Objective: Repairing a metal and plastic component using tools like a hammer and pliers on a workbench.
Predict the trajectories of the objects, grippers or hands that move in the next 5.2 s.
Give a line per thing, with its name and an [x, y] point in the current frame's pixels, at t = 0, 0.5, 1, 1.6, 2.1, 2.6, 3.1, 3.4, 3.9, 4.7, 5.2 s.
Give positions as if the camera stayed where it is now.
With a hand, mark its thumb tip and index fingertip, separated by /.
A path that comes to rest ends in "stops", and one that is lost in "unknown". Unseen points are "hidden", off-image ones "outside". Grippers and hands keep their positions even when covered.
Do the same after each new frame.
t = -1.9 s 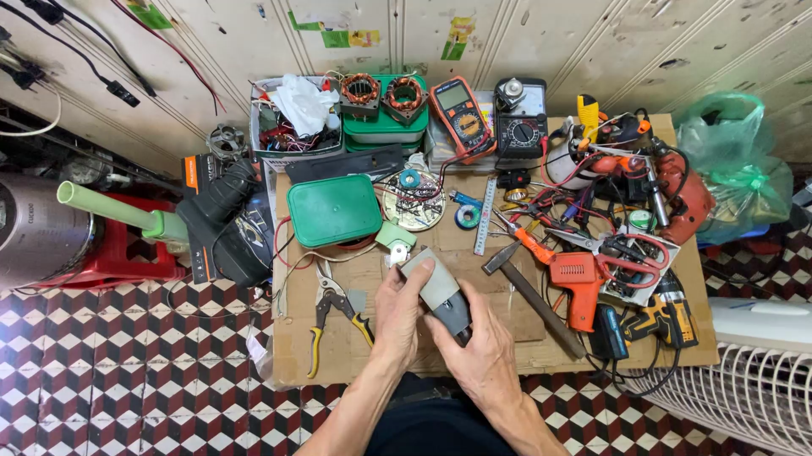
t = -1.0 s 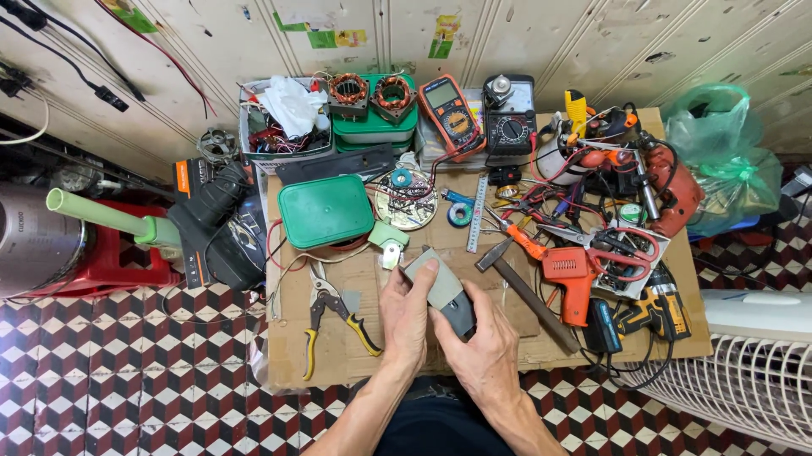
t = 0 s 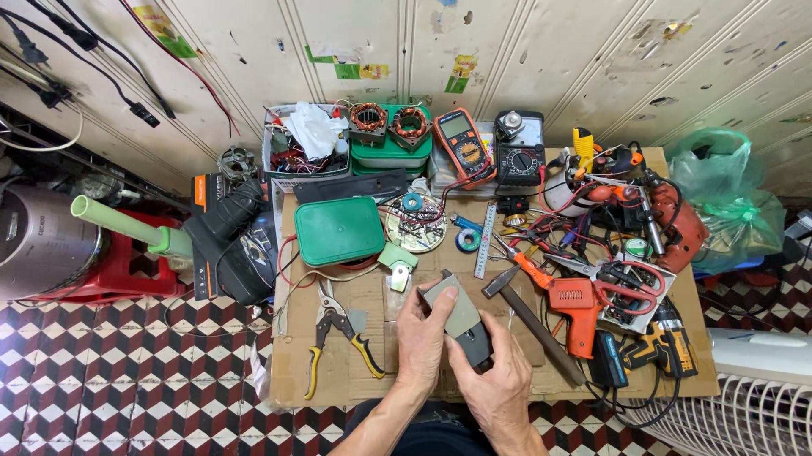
small gray-green rectangular plate: [453, 305] [447, 302] [432, 296] [434, 296] [430, 295] [435, 299] [400, 287] [405, 286] [414, 285] [423, 300] [429, 307]
dark gray housing with metal tube: [472, 339] [464, 336] [456, 331] [456, 334] [452, 332] [454, 339] [423, 316] [411, 333] [439, 322] [464, 304] [440, 332]
left hand: [449, 294]/[447, 283] [442, 289]/[443, 282] [427, 282]/[429, 276] [428, 282]/[432, 277] [425, 281]/[431, 279] [431, 284]/[436, 280] [392, 266]/[430, 274] [379, 269]/[426, 271] [402, 267]/[412, 264] [479, 310]/[452, 275] [407, 292]/[413, 289]
right hand: [448, 344]/[482, 312] [445, 338]/[476, 309] [442, 355]/[475, 309] [491, 325]/[468, 319] [487, 324]/[465, 319] [479, 321]/[460, 320] [477, 329]/[454, 322] [475, 344]/[455, 329] [493, 318]/[490, 298] [455, 345]/[474, 297] [420, 333]/[443, 301]

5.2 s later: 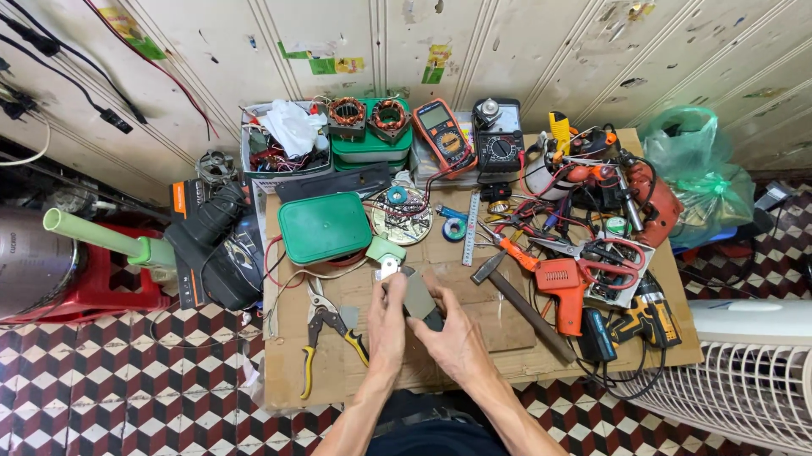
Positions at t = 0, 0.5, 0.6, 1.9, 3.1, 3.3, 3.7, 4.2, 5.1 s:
small gray-green rectangular plate: [419, 295] [414, 298] [419, 298] [475, 293] [429, 307] [427, 303] [434, 298] stops
dark gray housing with metal tube: [431, 318] [366, 326] stops
wooden-handled hammer: [518, 301] [518, 301] [518, 301] [518, 301] [513, 291] [512, 288] [511, 321] [511, 315] [502, 326]
left hand: [396, 281]/[402, 279] [347, 285]/[338, 293] [351, 291]/[333, 290] [474, 310]/[470, 298] [430, 306]/[423, 301] [433, 306]/[421, 297] [438, 299]/[420, 302] stops
right hand: [412, 321]/[433, 288] [430, 302]/[416, 309] [435, 301]/[420, 307] [494, 281]/[483, 294] [506, 299]/[512, 279] [506, 292]/[512, 276] [493, 310]/[494, 301] [492, 305]/[498, 301] [481, 313]/[478, 312]

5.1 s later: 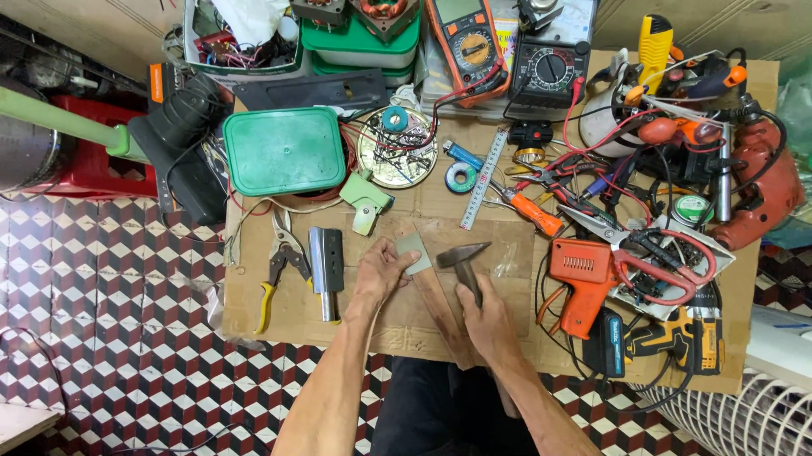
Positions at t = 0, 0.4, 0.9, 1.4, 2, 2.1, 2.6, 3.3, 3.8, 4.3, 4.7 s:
small gray-green rectangular plate: [414, 253] [410, 250] [409, 254] [411, 254] [408, 252] [404, 254] [409, 252] [406, 259] [414, 265] stops
wooden-handled hammer: [482, 310] [476, 309] [469, 307] [471, 304] [472, 307] [474, 314] [475, 303] [481, 314] [474, 292] stops
left hand: [416, 252]/[393, 260] [415, 252]/[393, 262] [414, 254]/[392, 264] [414, 254]/[390, 266] [413, 254]/[390, 266] [412, 252]/[389, 266] [415, 250]/[396, 269] [411, 257]/[400, 274] [411, 261]/[415, 281] stops
right hand: [461, 289]/[462, 284] [461, 286]/[464, 278] [450, 280]/[455, 275] [453, 278]/[459, 270] [454, 289]/[455, 287] [454, 293]/[458, 286] [455, 284]/[464, 273] [461, 288]/[467, 285] [456, 270]/[462, 261] [456, 269]/[463, 259] [452, 269]/[456, 255]

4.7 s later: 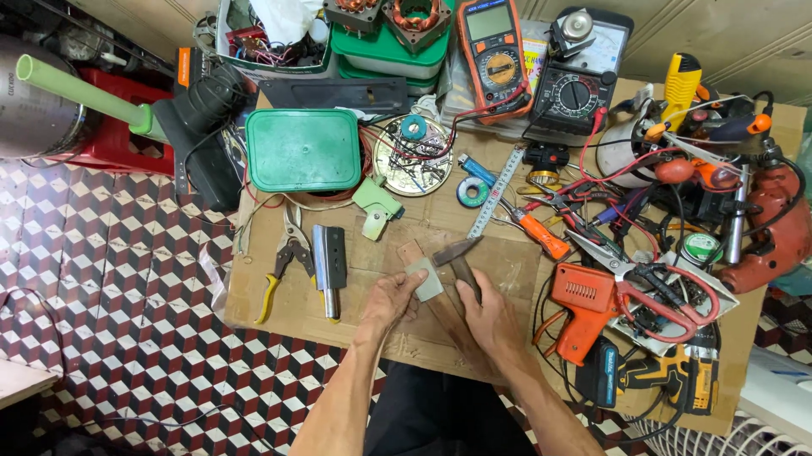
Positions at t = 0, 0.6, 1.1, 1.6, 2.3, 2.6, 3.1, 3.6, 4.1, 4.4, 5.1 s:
wooden-handled hammer: [480, 308] [474, 307] [479, 315] [489, 319] [471, 310] [479, 315] [480, 317] [478, 314] [479, 321] [481, 325] [485, 331]
left hand: [424, 272]/[418, 294] [425, 276]/[418, 298] [424, 277]/[416, 299] [424, 283]/[407, 298] stops
right hand: [460, 283]/[465, 270] [454, 280]/[460, 275] [459, 291]/[462, 283] [469, 300]/[476, 292] [447, 292]/[455, 286] [457, 297]/[468, 288] [464, 295]/[468, 276] [463, 292]/[469, 272] [460, 296]/[465, 283] [461, 304]/[467, 291] [465, 305]/[469, 298]

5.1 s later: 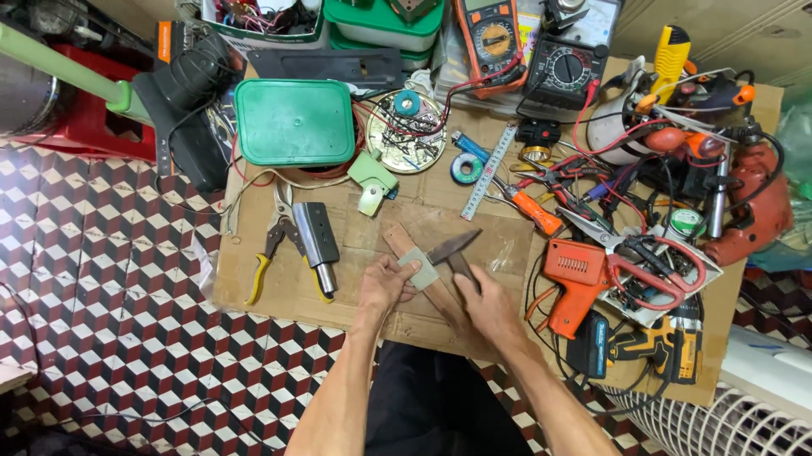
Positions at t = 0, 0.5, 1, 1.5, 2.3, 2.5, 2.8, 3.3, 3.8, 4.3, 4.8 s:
small gray-green rectangular plate: [419, 269] [417, 267] [417, 270] [417, 264] [413, 280] [409, 277] [406, 274] [420, 287] [424, 291] [434, 303] [433, 305]
wooden-handled hammer: [480, 301] [489, 298] [481, 307] [486, 307] [467, 311] [456, 308] [449, 305] [460, 305] [476, 312] stops
left hand: [419, 263]/[402, 274] [418, 260]/[400, 272] [418, 261]/[400, 274] [418, 257]/[402, 271] [404, 282]/[406, 279] [401, 284]/[405, 281] [397, 281]/[401, 278] [399, 293]/[397, 270] [416, 311]/[422, 292] [411, 305]/[404, 268] [433, 296]/[434, 286]
right hand: [460, 276]/[463, 270] [472, 275]/[476, 262] [463, 283]/[472, 274] [470, 283]/[475, 271] [447, 294]/[448, 278] [435, 289]/[437, 273] [429, 288]/[433, 271] [434, 291]/[442, 274] [463, 283]/[460, 277] [456, 296]/[463, 278] [450, 294]/[457, 280]

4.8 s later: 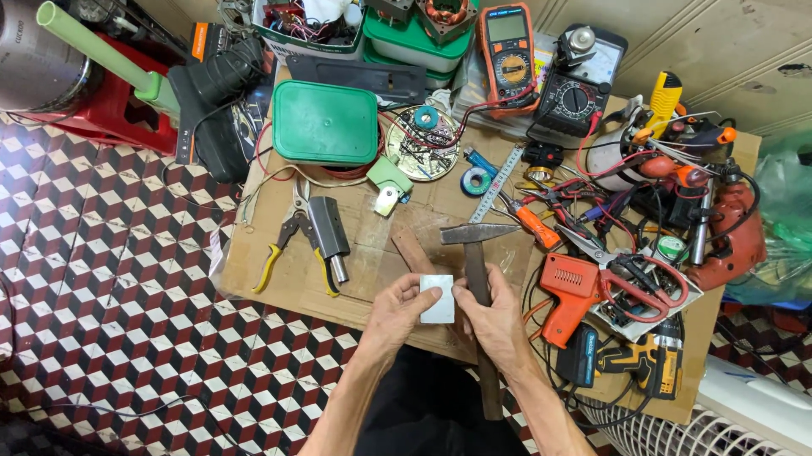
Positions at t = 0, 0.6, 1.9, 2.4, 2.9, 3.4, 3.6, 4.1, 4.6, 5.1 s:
small gray-green rectangular plate: [436, 299] [427, 283] [425, 270] [422, 270] stops
wooden-handled hammer: [481, 303] [477, 299] [489, 340] [490, 337] [499, 313] [492, 317] [489, 320] [494, 313] [482, 318] [486, 306]
left hand: [437, 291]/[437, 284] [426, 287]/[420, 281] [438, 277]/[422, 276] [433, 277]/[413, 285] stops
right hand: [455, 287]/[461, 276] [460, 277]/[461, 269] [473, 322]/[476, 312] [475, 316]/[474, 315] [491, 290]/[493, 274] [485, 300]/[490, 284] [477, 299]/[483, 287] [484, 290]/[483, 281] [467, 298]/[475, 285] [469, 284]/[473, 271]

